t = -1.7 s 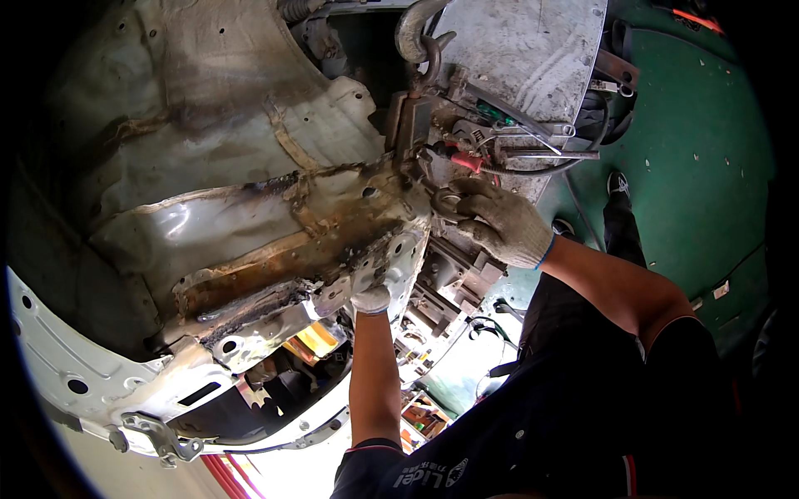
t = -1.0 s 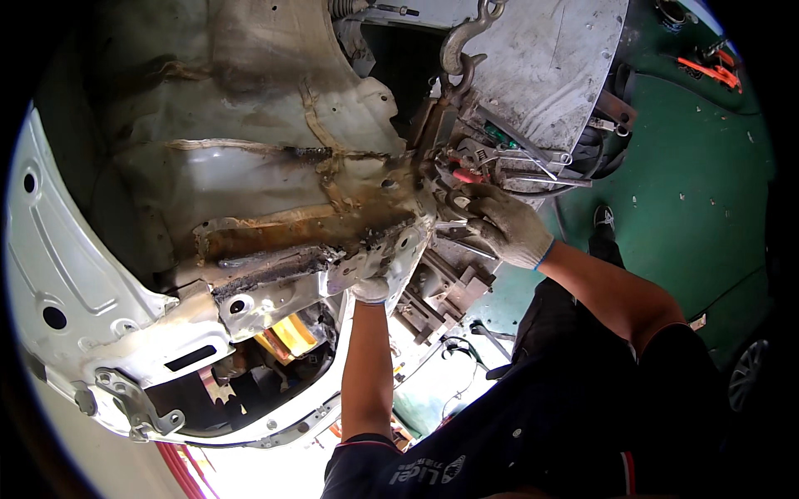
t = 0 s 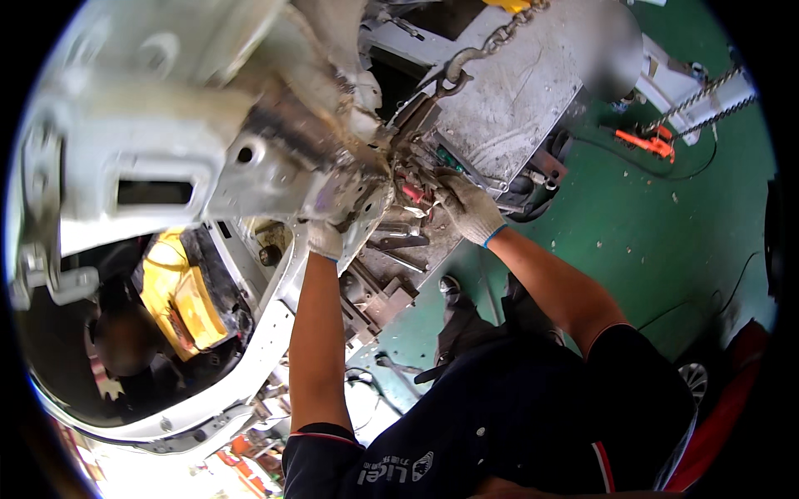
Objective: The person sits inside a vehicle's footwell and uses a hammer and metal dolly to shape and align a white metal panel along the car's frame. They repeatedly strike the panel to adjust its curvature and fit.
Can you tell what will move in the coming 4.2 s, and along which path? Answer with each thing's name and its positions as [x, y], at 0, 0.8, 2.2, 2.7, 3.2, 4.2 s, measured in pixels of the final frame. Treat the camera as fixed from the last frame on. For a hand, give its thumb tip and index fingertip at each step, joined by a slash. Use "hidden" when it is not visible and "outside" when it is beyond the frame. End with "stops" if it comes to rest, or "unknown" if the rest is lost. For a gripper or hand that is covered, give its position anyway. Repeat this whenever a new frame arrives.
left hand: [313, 195]/[331, 178] [256, 344]/[251, 330] unknown
right hand: [440, 192]/[438, 179] [459, 145]/[473, 140] [452, 142]/[464, 138] [442, 151]/[455, 142] [471, 146]/[486, 138] [431, 160]/[442, 148]

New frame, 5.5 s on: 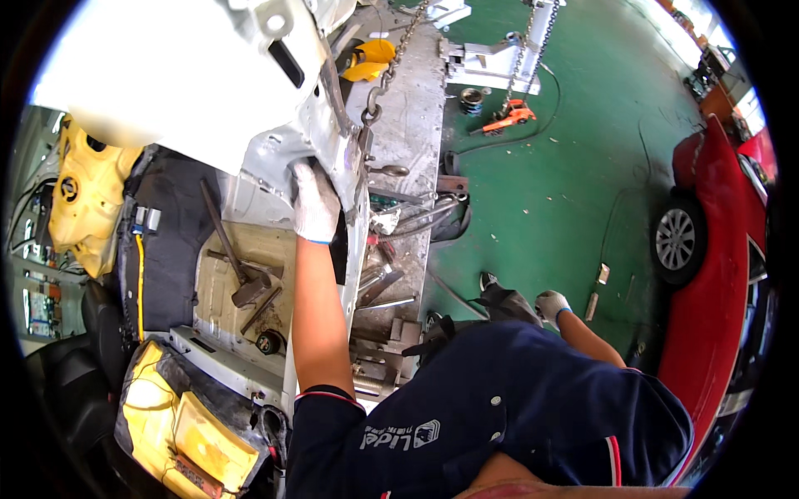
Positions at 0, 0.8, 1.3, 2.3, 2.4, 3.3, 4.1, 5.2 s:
left hand: [291, 165]/[327, 143] [308, 160]/[331, 151] [320, 175]/[329, 163] [294, 165]/[309, 155] [304, 158]/[321, 147] [284, 167]/[304, 154] [313, 210]/[315, 196] [310, 216]/[301, 205]
right hand: [539, 300]/[536, 301] [522, 334]/[519, 335] [521, 354]/[521, 353] [545, 287]/[549, 287] [557, 292]/[560, 293] [523, 327]/[520, 330] [523, 279]/[523, 283] [519, 265]/[521, 265]

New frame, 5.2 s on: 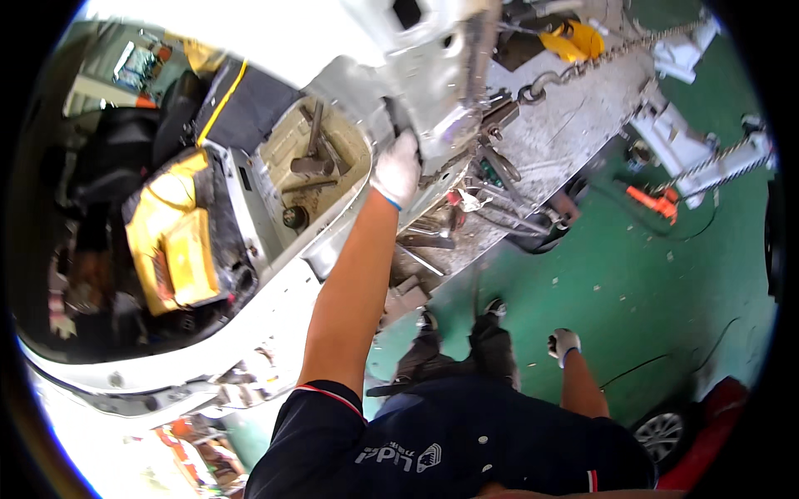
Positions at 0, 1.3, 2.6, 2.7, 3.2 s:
left hand: [416, 143]/[418, 127] [279, 289]/[276, 276] [386, 399]/[386, 397] [386, 400]/[385, 398] [396, 433]/[398, 429]
right hand: [556, 332]/[557, 335] [497, 352]/[506, 351] [349, 190]/[353, 180] [349, 190]/[354, 180] [340, 200]/[345, 189]

